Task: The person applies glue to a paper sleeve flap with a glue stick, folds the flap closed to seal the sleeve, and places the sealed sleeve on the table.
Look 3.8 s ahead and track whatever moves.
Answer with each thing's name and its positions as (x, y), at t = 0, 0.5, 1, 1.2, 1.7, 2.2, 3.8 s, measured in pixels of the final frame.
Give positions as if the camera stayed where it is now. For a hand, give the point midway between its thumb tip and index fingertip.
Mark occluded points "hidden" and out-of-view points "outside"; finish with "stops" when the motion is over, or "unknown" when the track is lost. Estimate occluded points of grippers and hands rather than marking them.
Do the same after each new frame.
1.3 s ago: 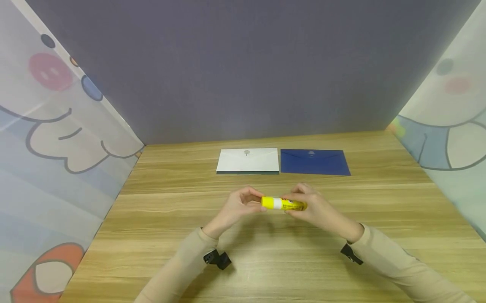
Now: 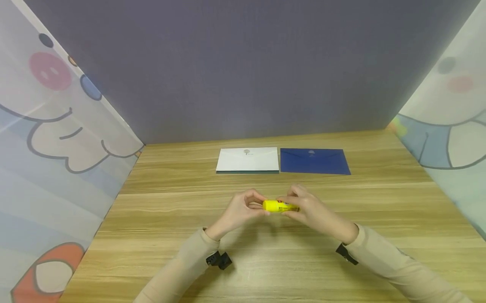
yellow glue stick: (283, 206) (281, 205) (298, 195) (308, 188) (341, 171) (368, 165) (379, 170)
left hand: (268, 212) (269, 209) (258, 205) (252, 207) (239, 208) (231, 209) (226, 209)
right hand: (280, 212) (282, 210) (299, 200) (310, 194) (344, 174) (372, 167) (383, 171)

